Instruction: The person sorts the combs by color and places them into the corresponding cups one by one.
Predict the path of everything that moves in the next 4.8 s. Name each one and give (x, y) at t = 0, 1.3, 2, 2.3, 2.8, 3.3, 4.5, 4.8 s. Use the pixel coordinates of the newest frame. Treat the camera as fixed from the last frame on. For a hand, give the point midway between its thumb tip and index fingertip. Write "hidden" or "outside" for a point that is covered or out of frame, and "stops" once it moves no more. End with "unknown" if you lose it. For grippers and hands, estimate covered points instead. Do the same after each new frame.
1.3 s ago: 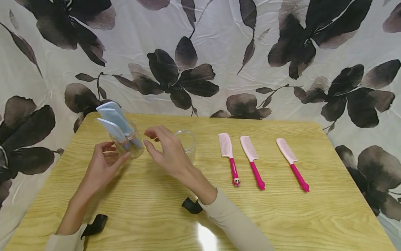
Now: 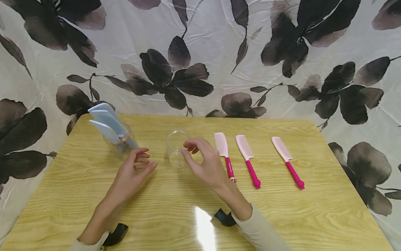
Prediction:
pink comb with magenta handle: (226, 155) (226, 155) (221, 154) (222, 154) (221, 153) (220, 144) (229, 117) (221, 113)
left hand: (148, 156) (170, 147) (173, 149) stops
right hand: (178, 148) (209, 138) (215, 143) (216, 143) (216, 140) (219, 134) (236, 109) (229, 105)

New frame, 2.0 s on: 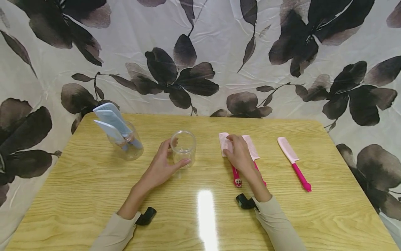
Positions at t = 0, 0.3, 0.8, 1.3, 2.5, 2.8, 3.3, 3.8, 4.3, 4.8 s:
pink comb with magenta handle: (229, 156) (230, 156) (229, 155) (229, 146) (239, 118) (231, 114) (212, 117) (199, 123) (192, 132) (187, 137)
right hand: (220, 143) (221, 143) (221, 140) (224, 134) (243, 109) (236, 105) (216, 108) (200, 115) (191, 122) (185, 129)

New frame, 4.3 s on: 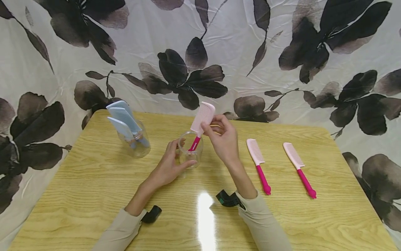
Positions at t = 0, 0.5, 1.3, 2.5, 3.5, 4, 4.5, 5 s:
pink comb with magenta handle: (258, 164) (258, 164) (258, 164) (258, 164) (258, 163) (260, 162) (261, 158) (259, 151)
right hand: (199, 123) (193, 130) (211, 131) (242, 144) (247, 155) (249, 153) (252, 147) (251, 141)

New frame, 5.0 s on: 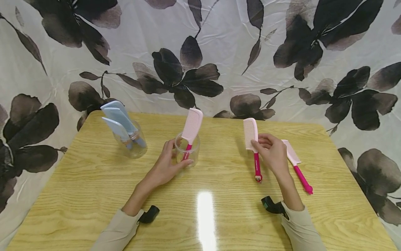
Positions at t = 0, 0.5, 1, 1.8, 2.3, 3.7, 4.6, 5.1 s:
pink comb with magenta handle: (255, 149) (253, 141) (252, 135) (246, 121) (234, 116) (196, 129) (188, 136) (188, 136)
right hand: (247, 139) (248, 136) (250, 129) (247, 115) (234, 110) (194, 121) (193, 128) (210, 132)

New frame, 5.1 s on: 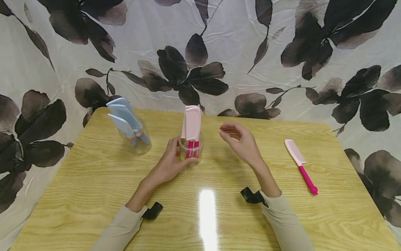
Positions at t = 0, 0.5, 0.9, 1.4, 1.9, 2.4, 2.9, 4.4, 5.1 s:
pink comb with magenta handle: (300, 165) (300, 165) (300, 165) (300, 165) (300, 165) (300, 165) (300, 163) (297, 155) (283, 147)
right hand: (215, 130) (233, 133) (245, 136) (260, 138) (269, 138) (278, 141) (285, 148) (288, 145) (278, 138)

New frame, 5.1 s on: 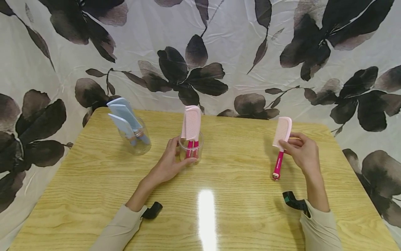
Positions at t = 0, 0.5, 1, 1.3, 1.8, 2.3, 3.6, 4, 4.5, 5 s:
pink comb with magenta handle: (282, 147) (273, 141) (264, 138) (259, 135) (252, 129) (245, 122) (208, 120) (197, 125) (188, 132) (188, 138)
right hand: (277, 138) (268, 132) (258, 130) (255, 127) (249, 121) (245, 113) (207, 115) (194, 121) (184, 131) (182, 139)

